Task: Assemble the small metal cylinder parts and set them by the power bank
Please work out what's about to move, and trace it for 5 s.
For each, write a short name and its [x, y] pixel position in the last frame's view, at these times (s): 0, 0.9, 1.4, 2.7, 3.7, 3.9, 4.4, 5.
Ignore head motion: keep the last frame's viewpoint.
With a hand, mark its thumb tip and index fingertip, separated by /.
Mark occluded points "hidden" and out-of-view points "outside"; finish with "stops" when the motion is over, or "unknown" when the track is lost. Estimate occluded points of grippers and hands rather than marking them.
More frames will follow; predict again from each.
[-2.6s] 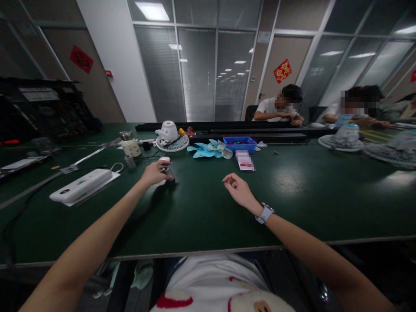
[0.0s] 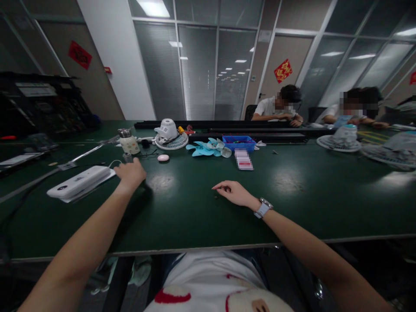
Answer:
small grey metal cylinder: hidden [127, 171] hidden [146, 166] [212, 194] [212, 191] [206, 188] [172, 171]
tiny dark metal pin: [216, 197] hidden hidden hidden [212, 187] [213, 190] [215, 195] [219, 195]
left hand: [144, 171]/[136, 166] [211, 200]/[220, 200] [153, 159]/[154, 158] [153, 170]/[149, 160] [213, 202]/[213, 178] [213, 200]/[211, 177] [208, 195]/[211, 183] [177, 175]/[175, 170]
right hand: [219, 190]/[213, 189] [224, 180]/[219, 179] [224, 180]/[219, 179] [223, 181]/[218, 180] [212, 188]/[211, 189] [218, 182]/[217, 183] [219, 197]/[214, 195] [219, 187]/[215, 188]

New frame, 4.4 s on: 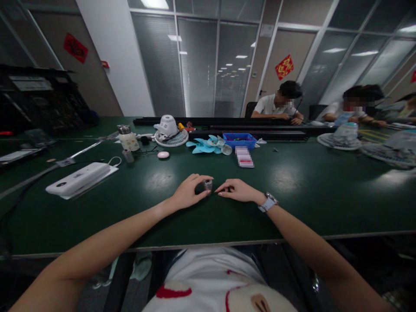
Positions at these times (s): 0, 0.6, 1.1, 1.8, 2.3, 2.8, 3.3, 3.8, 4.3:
small grey metal cylinder: [208, 185] [174, 168] [153, 169] [122, 170] [122, 170] hidden hidden hidden [147, 166]
left hand: [209, 192]/[213, 180] [177, 172]/[176, 167] [129, 165]/[124, 161] [217, 203]/[225, 200] [151, 155]/[153, 154] [125, 160]/[124, 159] [124, 160]/[121, 158] [128, 159]/[123, 158] [161, 169]/[157, 159]
right hand: [220, 194]/[215, 192] [221, 184]/[216, 185] [222, 182]/[218, 181] [228, 177]/[223, 171] [228, 179]/[222, 171] [227, 178]/[222, 172] stops

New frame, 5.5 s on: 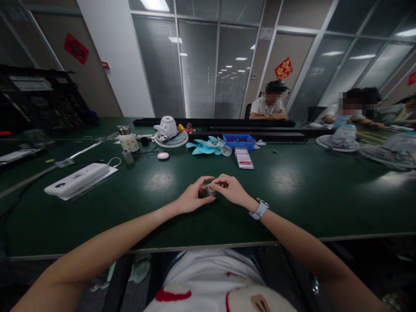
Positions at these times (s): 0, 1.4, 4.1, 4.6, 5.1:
small grey metal cylinder: [210, 192] hidden [124, 176] [124, 176] [138, 174]
left hand: [215, 199]/[214, 180] [146, 169]/[137, 172] unknown
right hand: [211, 186]/[210, 187] [221, 184]/[216, 185] [229, 173]/[226, 172] stops

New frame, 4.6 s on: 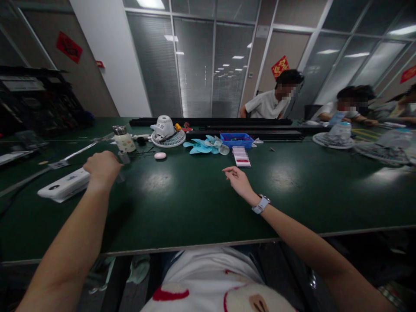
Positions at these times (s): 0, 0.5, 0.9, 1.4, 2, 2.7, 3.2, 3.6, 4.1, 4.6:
small grey metal cylinder: [120, 177] [134, 175] [207, 184] [210, 188] [210, 188] [195, 179] [168, 176] [147, 174] [121, 171] [121, 171]
left hand: [125, 164]/[113, 161] [143, 171]/[134, 162] [211, 194]/[207, 175] [214, 198]/[211, 179] [213, 198]/[209, 180] [199, 185]/[201, 177] unknown
right hand: [226, 172]/[223, 172] [225, 173]/[222, 172] [218, 178]/[216, 176] [210, 186]/[209, 184] [219, 176]/[217, 177] [220, 183]/[216, 183] [220, 182]/[216, 182] [226, 177]/[220, 175] stops

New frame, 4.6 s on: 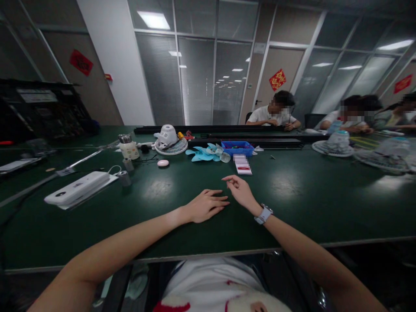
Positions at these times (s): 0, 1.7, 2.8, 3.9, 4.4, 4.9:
small grey metal cylinder: [124, 179] [124, 179] [124, 179] hidden [182, 185] [214, 201]
left hand: [222, 209]/[230, 205] [123, 172]/[126, 172] [124, 171]/[121, 169] unknown
right hand: [228, 183]/[223, 181] [228, 187]/[223, 186] [228, 189]/[224, 187] [226, 191]/[222, 190] [225, 191]/[221, 190] [217, 198]/[212, 191]

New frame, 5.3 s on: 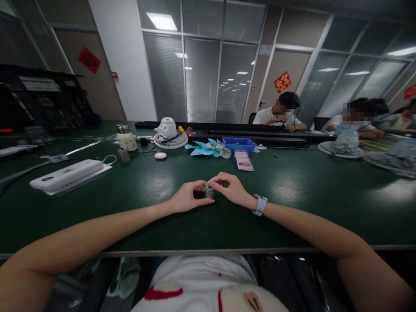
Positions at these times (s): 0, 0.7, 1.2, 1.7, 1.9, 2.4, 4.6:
small grey metal cylinder: [209, 192] [208, 194] [170, 175] [136, 175] [119, 175] [119, 175] hidden
tiny dark metal pin: [208, 185] [216, 198] [219, 198] [219, 198] [219, 198] hidden hidden
left hand: [212, 205]/[213, 192] [212, 204]/[213, 186] [174, 185]/[173, 174] [146, 156]/[134, 156] [186, 178]/[184, 166] [217, 209]/[226, 204] unknown
right hand: [211, 184]/[209, 185] [219, 197]/[215, 195] [221, 190]/[216, 188] [221, 190]/[216, 188] [223, 185]/[218, 185] stops

